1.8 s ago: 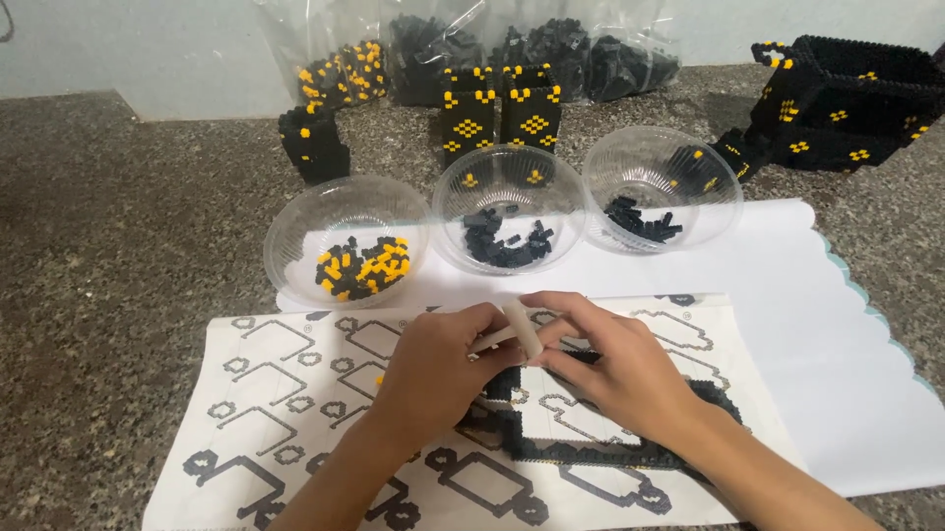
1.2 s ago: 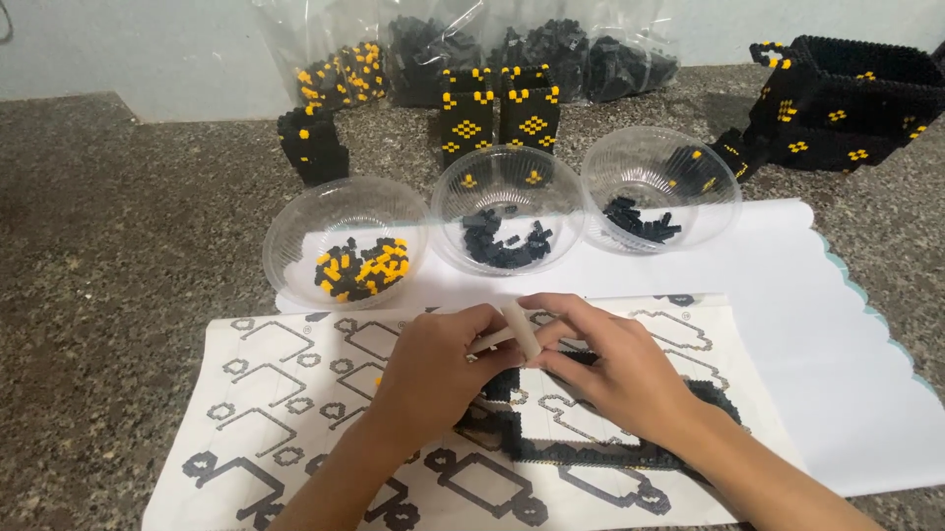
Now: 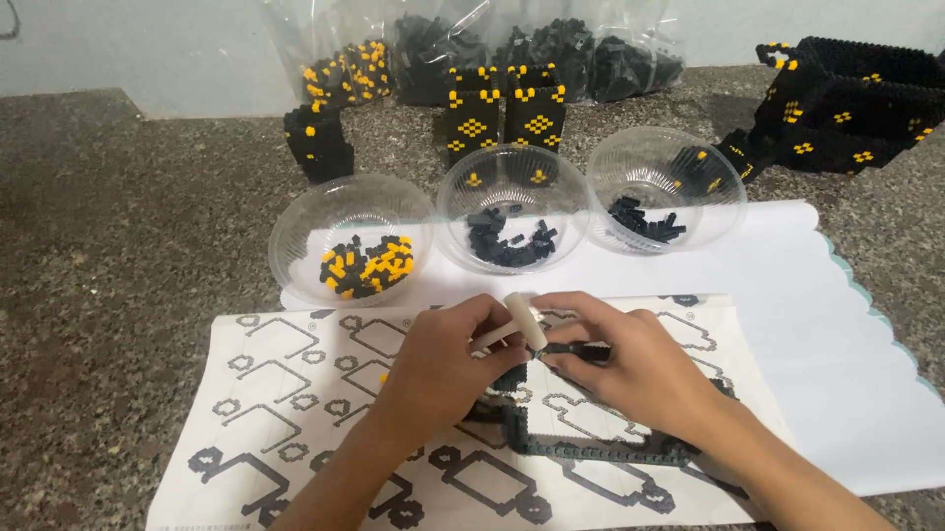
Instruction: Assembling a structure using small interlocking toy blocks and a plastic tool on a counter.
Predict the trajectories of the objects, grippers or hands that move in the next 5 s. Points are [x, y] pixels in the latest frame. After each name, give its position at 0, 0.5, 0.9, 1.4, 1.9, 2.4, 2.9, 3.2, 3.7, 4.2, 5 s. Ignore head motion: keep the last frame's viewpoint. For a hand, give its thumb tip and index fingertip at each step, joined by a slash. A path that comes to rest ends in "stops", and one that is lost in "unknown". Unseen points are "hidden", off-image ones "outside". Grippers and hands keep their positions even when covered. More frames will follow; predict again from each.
right hand: [552, 360]/[528, 302] [583, 352]/[561, 283] [584, 352]/[559, 283] [577, 353]/[555, 285] stops

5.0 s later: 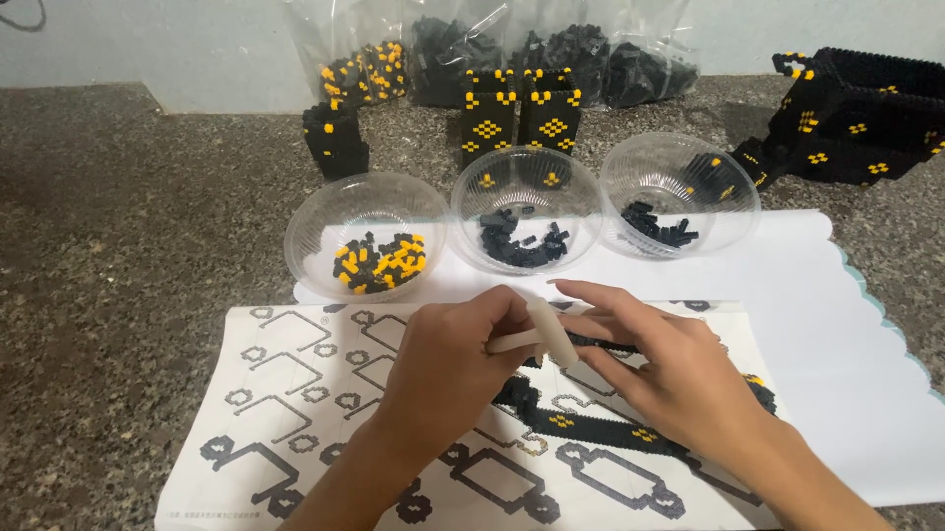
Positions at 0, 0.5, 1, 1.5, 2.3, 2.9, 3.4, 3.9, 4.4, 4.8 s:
small white plastic hammer: [540, 336] [542, 337] [526, 313] [531, 308] [543, 333] [536, 320] [530, 338] [530, 326] [532, 342] [536, 325]
flat black and yellow block frame: [607, 389] [607, 390] [601, 407] [602, 409] [604, 401] stops
left hand: [530, 347]/[514, 334] [530, 346]/[513, 335] [544, 343]/[535, 319] [522, 322]/[533, 318] [535, 339]/[545, 332] [536, 326]/[547, 327] [519, 341]/[537, 333] [526, 325]/[534, 331] [520, 345]/[539, 340] [531, 328]/[538, 329]
right hand: [589, 355]/[563, 285] [590, 355]/[561, 288] [566, 371]/[538, 317] [585, 350]/[587, 373] [619, 331]/[607, 365] stops

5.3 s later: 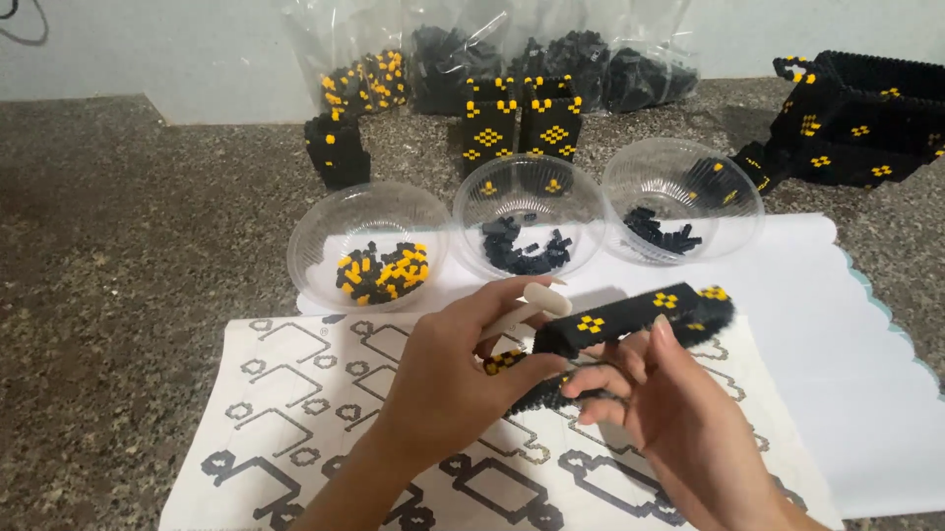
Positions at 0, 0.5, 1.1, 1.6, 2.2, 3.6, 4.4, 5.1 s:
small white plastic hammer: [532, 308] [526, 302] [527, 313] [513, 325] [537, 325] [532, 337] [537, 332] [530, 343]
flat black and yellow block frame: [613, 347] [610, 354] [611, 374] [605, 386] stops
left hand: [565, 363]/[557, 297] [553, 358]/[549, 301] [557, 350]/[554, 325] [516, 311]/[509, 354] [524, 333]/[538, 315] [527, 336]/[511, 361] [521, 343]/[527, 351] [520, 349]/[527, 350]
right hand: [658, 321]/[638, 381] [661, 347]/[634, 393] [645, 348]/[626, 389] [624, 326]/[597, 356] [654, 323]/[611, 361] [651, 311]/[616, 355] [645, 309]/[618, 355] [641, 308]/[612, 354]

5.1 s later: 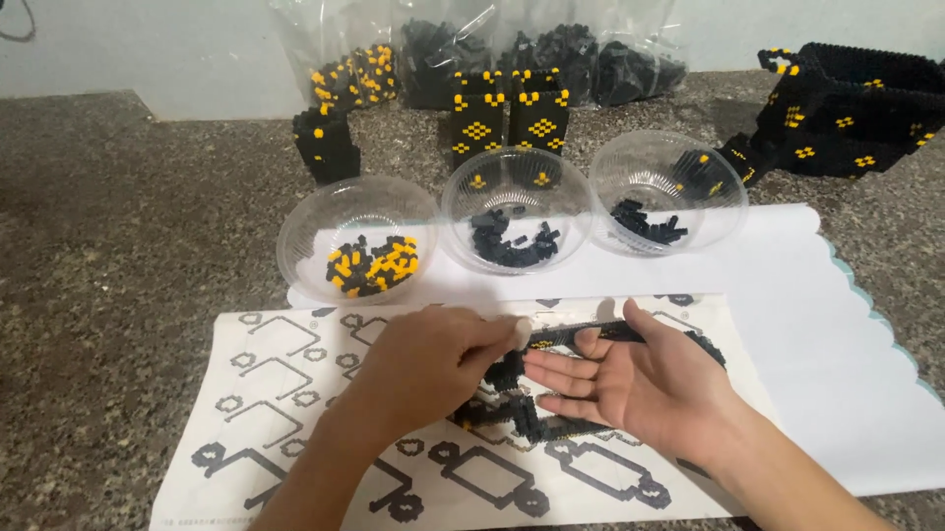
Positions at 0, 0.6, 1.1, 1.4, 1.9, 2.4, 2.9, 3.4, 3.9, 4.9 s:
small white plastic hammer: [518, 333] [531, 302] [501, 316] [483, 306] [493, 319] [455, 304] [458, 309] [524, 338] [490, 323] [521, 333]
flat black and yellow block frame: [591, 381] [595, 378] [591, 380] [589, 382] [594, 384] [624, 390] [631, 395] [612, 396] [625, 374] [585, 383]
left hand: [507, 339]/[516, 341] [508, 334]/[530, 294] [480, 328]/[496, 306] [476, 309]/[473, 344] [521, 360]/[484, 354] [506, 324]/[434, 330] [515, 336]/[441, 340] [509, 344]/[506, 343] [520, 383]/[515, 336] [548, 355]/[548, 320]
right hand: [628, 299]/[598, 344] [630, 297]/[593, 340] [622, 298]/[597, 339] [622, 282]/[573, 330] [626, 342]/[626, 336] [663, 341]/[657, 342] [668, 344]/[664, 343] [640, 350]/[632, 351] [645, 387]/[621, 380] [642, 363]/[640, 363]

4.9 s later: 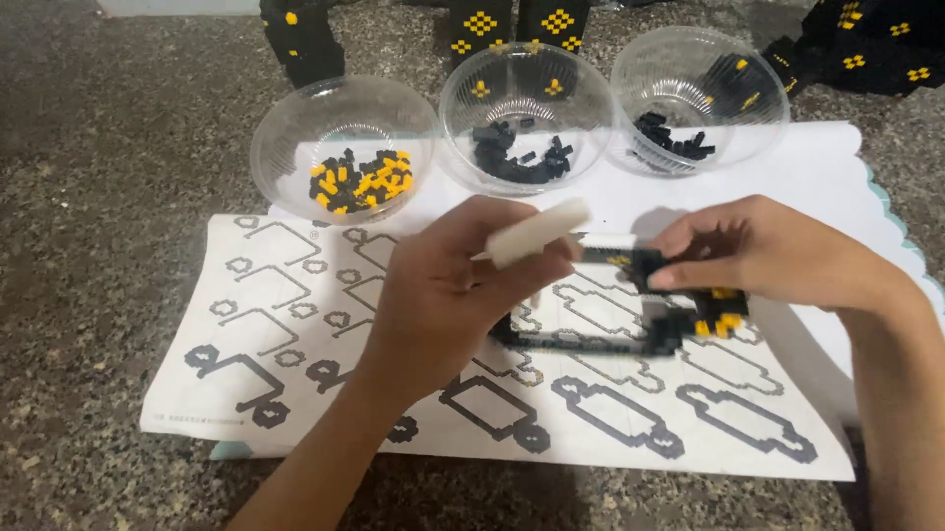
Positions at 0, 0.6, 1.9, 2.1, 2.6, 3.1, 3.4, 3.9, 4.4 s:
small white plastic hammer: [529, 239] [504, 314] [523, 402] [545, 276] [536, 286] [554, 284] [564, 274] [593, 279] [530, 267]
flat black and yellow block frame: [594, 302] [584, 296] [566, 339] [565, 299] [567, 296] [569, 293] [566, 295] [550, 273] [542, 318]
left hand: [559, 263]/[560, 224] [534, 250]/[524, 223] [549, 401]/[546, 404] [550, 265]/[559, 275] [554, 276]/[556, 290] [566, 289]/[561, 271] [570, 287]/[574, 259] [586, 299]/[577, 290] [460, 413]/[503, 225]
right hand: [653, 285]/[651, 285] [604, 274]/[578, 247] [606, 274]/[582, 271] [608, 280]/[588, 276] [605, 274]/[579, 269] [605, 266]/[586, 271] [604, 271]/[579, 264] [634, 251]/[573, 255] [550, 281]/[526, 249]

